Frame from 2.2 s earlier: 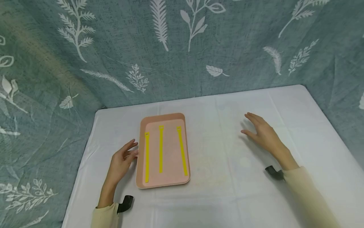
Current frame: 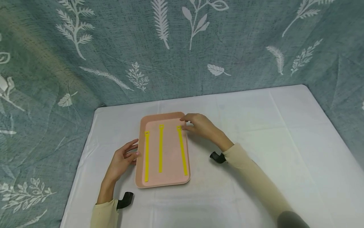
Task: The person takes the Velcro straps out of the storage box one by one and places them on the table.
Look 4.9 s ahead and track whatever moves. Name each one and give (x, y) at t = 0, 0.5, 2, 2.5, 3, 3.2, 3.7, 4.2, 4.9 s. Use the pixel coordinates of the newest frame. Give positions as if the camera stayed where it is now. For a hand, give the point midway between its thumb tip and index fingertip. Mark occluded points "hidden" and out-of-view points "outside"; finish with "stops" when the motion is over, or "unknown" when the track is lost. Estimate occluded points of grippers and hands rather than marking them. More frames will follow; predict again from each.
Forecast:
yellow Velcro strap: (183, 151) (183, 151) (182, 151) (183, 151) (183, 151) (183, 151) (182, 150) (182, 150) (183, 143)
right hand: (175, 124) (169, 126) (169, 127) (168, 126) (168, 126) (168, 126) (168, 125) (166, 125) (172, 117)

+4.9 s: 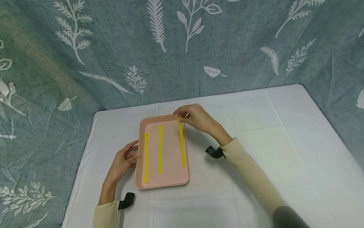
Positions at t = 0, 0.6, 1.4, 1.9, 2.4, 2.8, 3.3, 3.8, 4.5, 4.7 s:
yellow Velcro strap: (182, 143) (185, 130) (196, 121) (211, 115) (233, 130) (243, 138) (248, 143) (248, 146) (239, 144) (239, 144)
right hand: (170, 118) (180, 108) (195, 99) (211, 95) (223, 106) (227, 112) (230, 119) (229, 119) (223, 115) (223, 115)

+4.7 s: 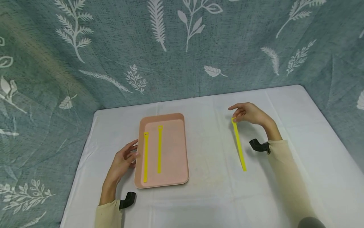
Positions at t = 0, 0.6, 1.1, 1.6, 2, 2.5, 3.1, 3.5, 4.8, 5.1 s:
right hand: (223, 115) (220, 117) (221, 118) (221, 119) (221, 119) (222, 119) (222, 116) (219, 114) (203, 114) (197, 114)

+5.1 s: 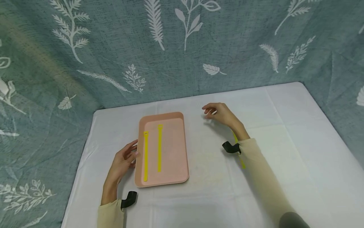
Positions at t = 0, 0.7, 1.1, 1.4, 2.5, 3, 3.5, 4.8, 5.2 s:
yellow Velcro strap: (160, 148) (160, 148) (160, 148) (160, 148) (160, 148) (160, 149) (154, 153) (153, 156) (155, 152)
right hand: (197, 113) (182, 116) (175, 118) (165, 120) (154, 127) (153, 127) (152, 126) (147, 128) (151, 125)

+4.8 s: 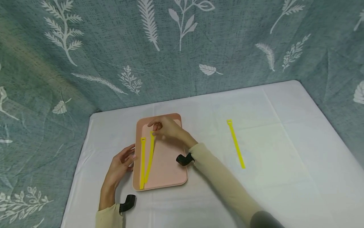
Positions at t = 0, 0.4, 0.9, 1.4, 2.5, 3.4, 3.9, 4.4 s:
yellow Velcro strap: (151, 157) (153, 153) (158, 149) (170, 145) (177, 127) (186, 117) (199, 112) (218, 109)
right hand: (145, 129) (149, 126) (153, 121) (157, 118) (164, 105) (182, 91) (195, 88) (212, 84)

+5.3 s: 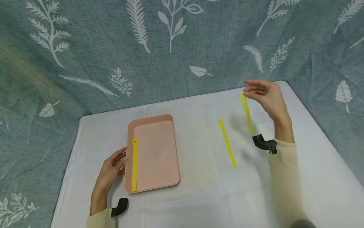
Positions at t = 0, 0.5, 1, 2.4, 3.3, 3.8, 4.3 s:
yellow Velcro strap: (248, 114) (252, 126) (252, 130) (250, 132) stops
right hand: (235, 89) (240, 101) (239, 105) (232, 109) (231, 108) (232, 107) (228, 105)

